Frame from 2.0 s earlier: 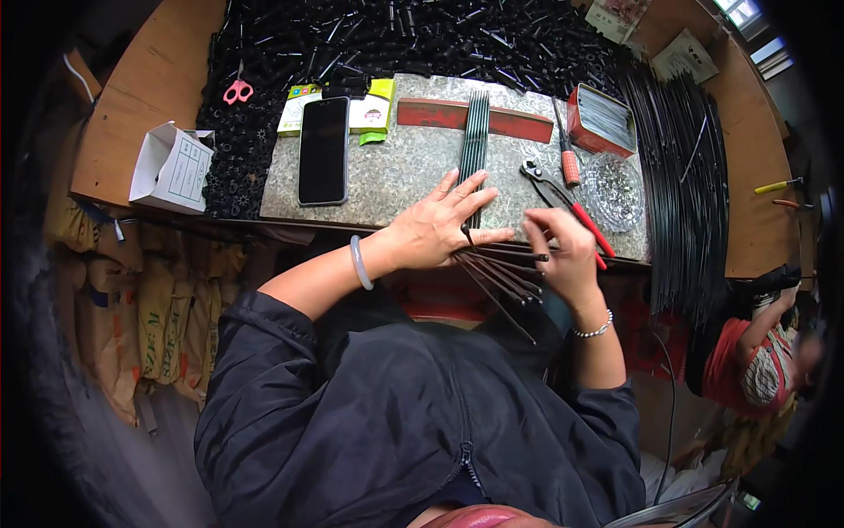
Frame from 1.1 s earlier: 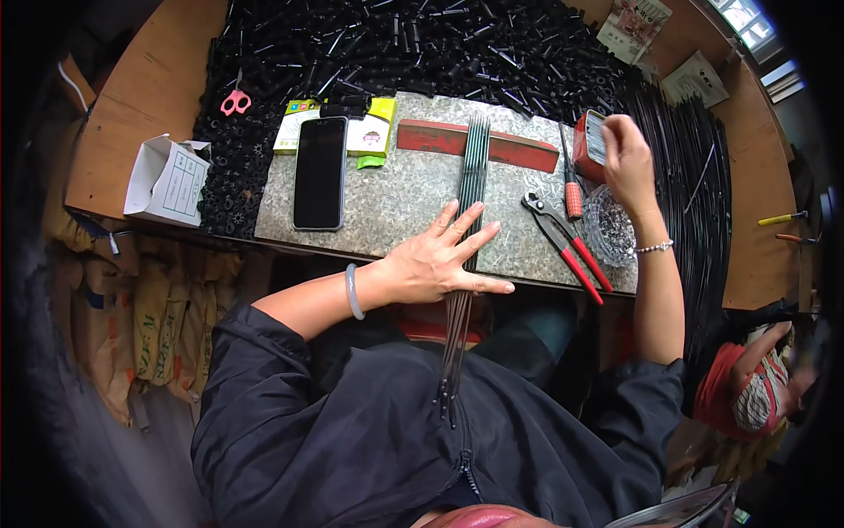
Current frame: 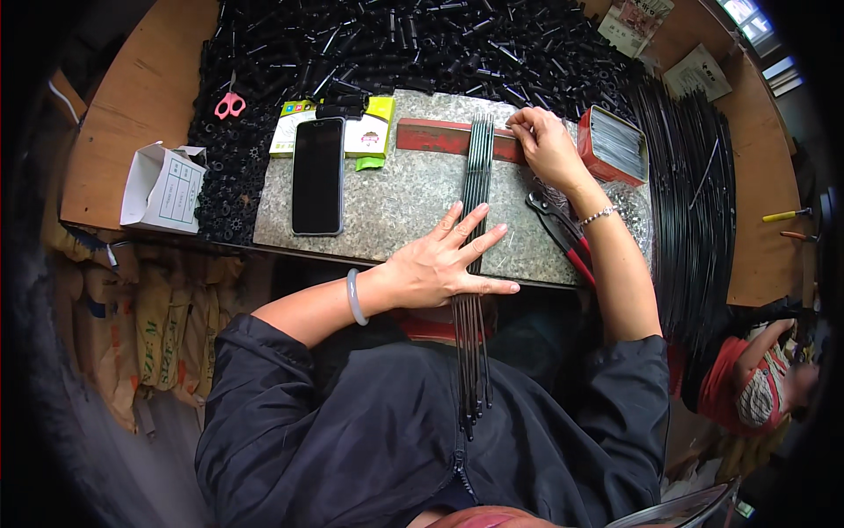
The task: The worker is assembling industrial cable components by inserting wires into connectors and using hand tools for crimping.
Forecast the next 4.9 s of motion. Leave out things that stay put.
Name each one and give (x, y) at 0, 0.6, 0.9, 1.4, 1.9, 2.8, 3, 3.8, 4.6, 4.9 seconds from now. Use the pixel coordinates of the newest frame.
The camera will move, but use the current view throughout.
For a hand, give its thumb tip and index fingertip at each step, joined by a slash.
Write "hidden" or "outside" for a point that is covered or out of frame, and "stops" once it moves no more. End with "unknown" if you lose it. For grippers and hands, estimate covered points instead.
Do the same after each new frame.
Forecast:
thin silver wire: (501, 131) (493, 129) (489, 130) (490, 129) (488, 129) (493, 127) (505, 130) (519, 132) (487, 131) (485, 131)
right hand: (516, 128)/(517, 125) (512, 125)/(512, 122) (506, 126)/(507, 122) (502, 125)/(505, 124) (501, 127)/(501, 122) (500, 114)/(499, 102) (518, 128)/(521, 123) (535, 131)/(531, 119) (509, 130)/(482, 118) (508, 127)/(484, 105)

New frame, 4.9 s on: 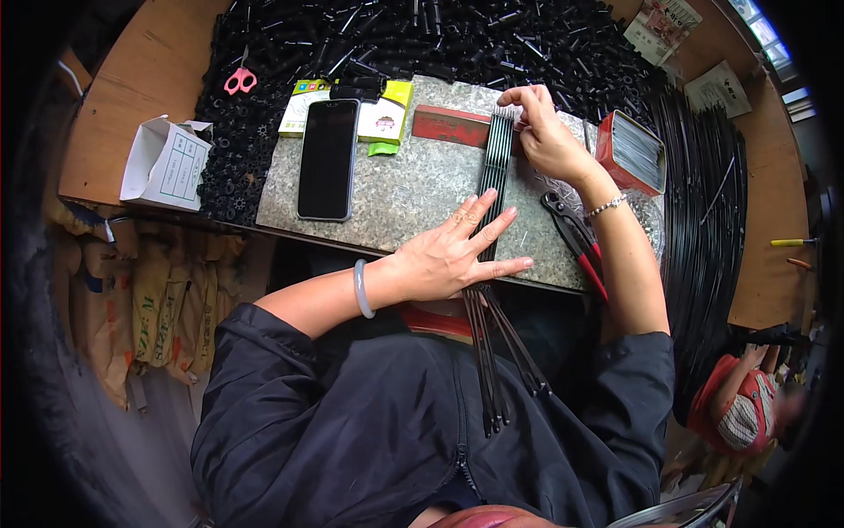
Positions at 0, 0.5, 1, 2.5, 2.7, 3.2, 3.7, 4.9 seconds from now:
thin silver wire: hidden hidden (534, 120) (508, 118) (508, 118) (509, 116) (507, 115) (508, 109)
left hand: (478, 267)/(532, 261) (471, 277)/(532, 280) (471, 274)/(531, 272) unknown
right hand: (529, 124)/(506, 99) (629, 146)/(634, 144) (541, 115)/(545, 115) (518, 112)/(520, 115) (517, 112)/(519, 117) (519, 112)/(523, 116) (517, 111)/(518, 113) (519, 95)/(516, 83)

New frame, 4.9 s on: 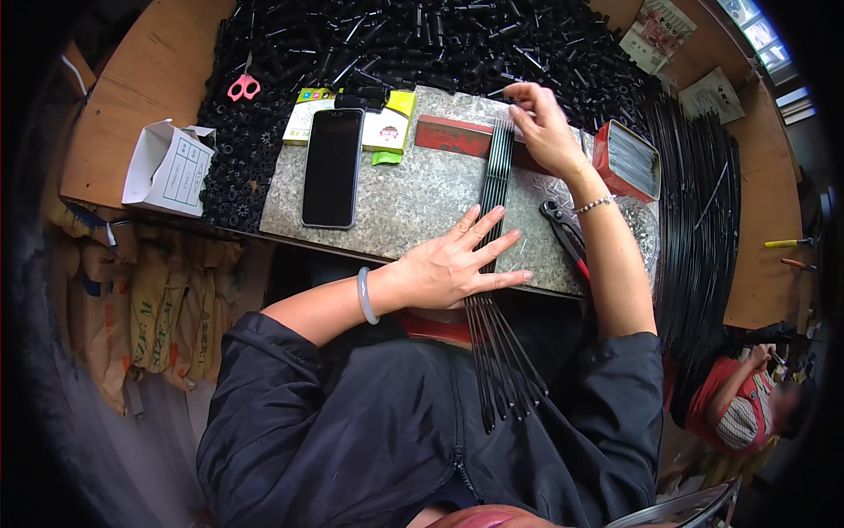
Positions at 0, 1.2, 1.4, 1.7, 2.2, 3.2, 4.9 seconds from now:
bundle of black metal ribs: (485, 252) (496, 274) (505, 278) (501, 282) (503, 284) (501, 284) (506, 296)
thin silver wire: hidden (614, 317) (554, 409) (545, 395) (549, 385) (543, 393) (582, 337)
left hand: (475, 283)/(532, 275) (512, 373)/(553, 333) (506, 375)/(551, 330) (509, 369)/(540, 343) (519, 368)/(541, 355) (522, 373)/(537, 355) (481, 271)/(516, 203)
right hand: (517, 106)/(514, 95) (620, 311)/(631, 310) (568, 401)/(577, 410) (559, 391)/(574, 404) (563, 385)/(579, 398) (551, 399)/(569, 396) (516, 321)/(523, 322)

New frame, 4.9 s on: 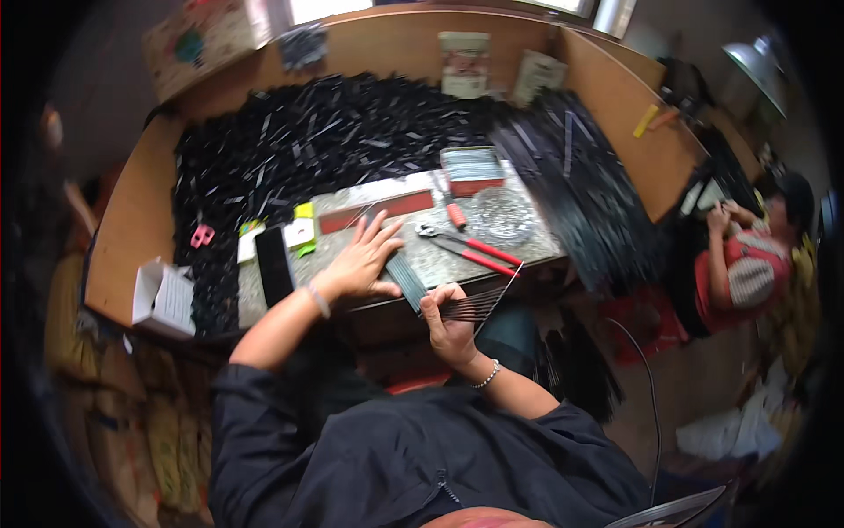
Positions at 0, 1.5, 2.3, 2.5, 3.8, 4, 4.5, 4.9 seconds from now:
bundle of black metal ribs: (419, 298) (457, 361) (429, 402) (422, 394) (440, 361) (442, 374) (432, 399) (427, 411)
thin silver wire: hidden hidden (425, 314) (432, 309) (440, 299) (441, 305) (433, 318) (427, 326)
thin silver wire: hidden hidden (416, 309) (422, 305) (433, 294) (435, 301) (426, 312) (420, 320)
thin silver wire: (498, 300) hidden (547, 515) (554, 504) hidden hidden hidden hidden
black plastic runner tube: hidden hidden hidden hidden hidden (396, 152) (360, 297) (383, 313)
black plastic flared cap: hidden hidden hidden hidden hidden (387, 152) (338, 301) (356, 315)
left hand: (401, 296)/(402, 238) (419, 377)/(446, 268) (376, 288)/(394, 285) (413, 291)/(421, 293) (407, 163)/(403, 161) (406, 152)/(399, 158) (360, 295)/(374, 299) (375, 308)/(388, 312)
right hand: (423, 303)/(432, 304) (419, 349)/(403, 338) (417, 326)/(408, 342) (411, 323)/(405, 348) (428, 313)/(426, 326) (432, 319)/(429, 330) (423, 335)/(419, 341) (418, 342)/(410, 346)

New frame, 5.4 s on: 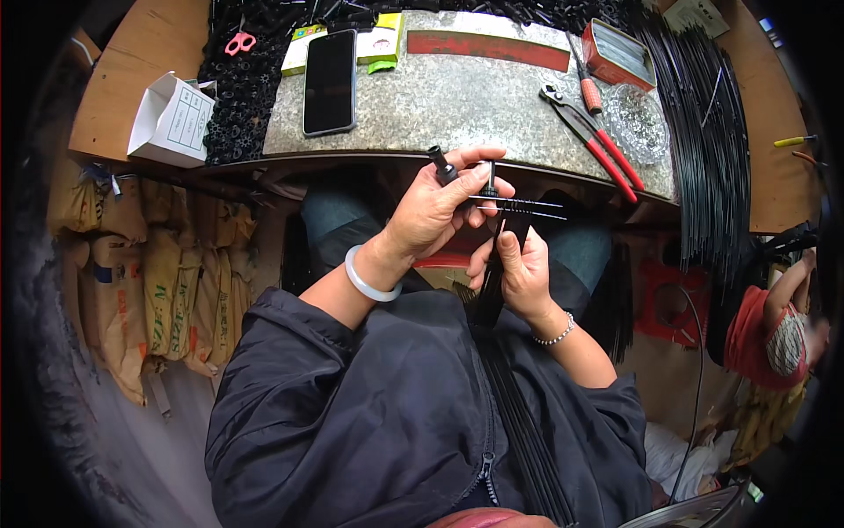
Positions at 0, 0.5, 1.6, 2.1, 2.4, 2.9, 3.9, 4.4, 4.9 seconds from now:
thin silver wire: (516, 201) (515, 202) (515, 203) (518, 203) (518, 205) (513, 203) (498, 202) stops
black plastic runner tube: (489, 182) (490, 183) (499, 195) (496, 193) (496, 196) (503, 197) (493, 193) (495, 202) hidden
black plastic flared cap: (443, 166) (454, 177) (440, 192) (438, 206) (443, 195) (454, 192) (459, 131) (501, 151) (501, 156)
left hand: (481, 171)/(496, 152) (487, 175)/(500, 183) (484, 189)/(504, 185) (494, 214)/(498, 183) (492, 220)/(502, 193) (494, 215)/(494, 211) (467, 129)/(487, 126) (496, 145)/(513, 141) (503, 174)/(515, 170)
right hand: (507, 232)/(483, 216) (506, 232)/(479, 216) (503, 231)/(481, 225) (501, 234)/(484, 221) (511, 233)/(483, 231) (522, 224)/(476, 236) (510, 217)/(475, 264) (516, 216)/(477, 259) unknown

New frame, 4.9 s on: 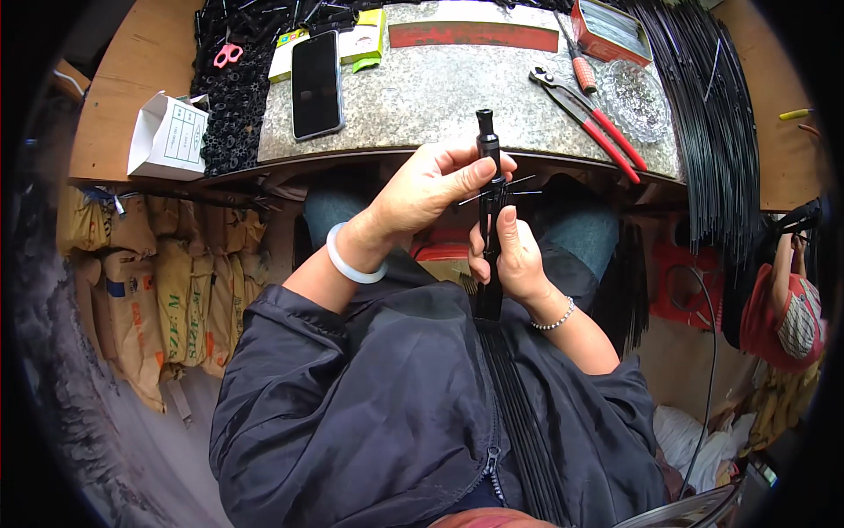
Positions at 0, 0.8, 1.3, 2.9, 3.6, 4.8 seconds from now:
bundle of black metal ribs: (489, 320) (490, 319) (484, 315) (470, 176) (455, 188) (452, 177)
thin silver wire: (498, 191) (502, 194) (519, 198) hidden hidden hidden
black plastic flared cap: (489, 145) (492, 151) (506, 161) (502, 98) (479, 99) (458, 102)
left hand: (491, 163)/(506, 158) (494, 180)/(502, 176) (502, 215)/(515, 179) (501, 149)/(496, 129) (466, 146)/(464, 114) (463, 150)/(457, 107)

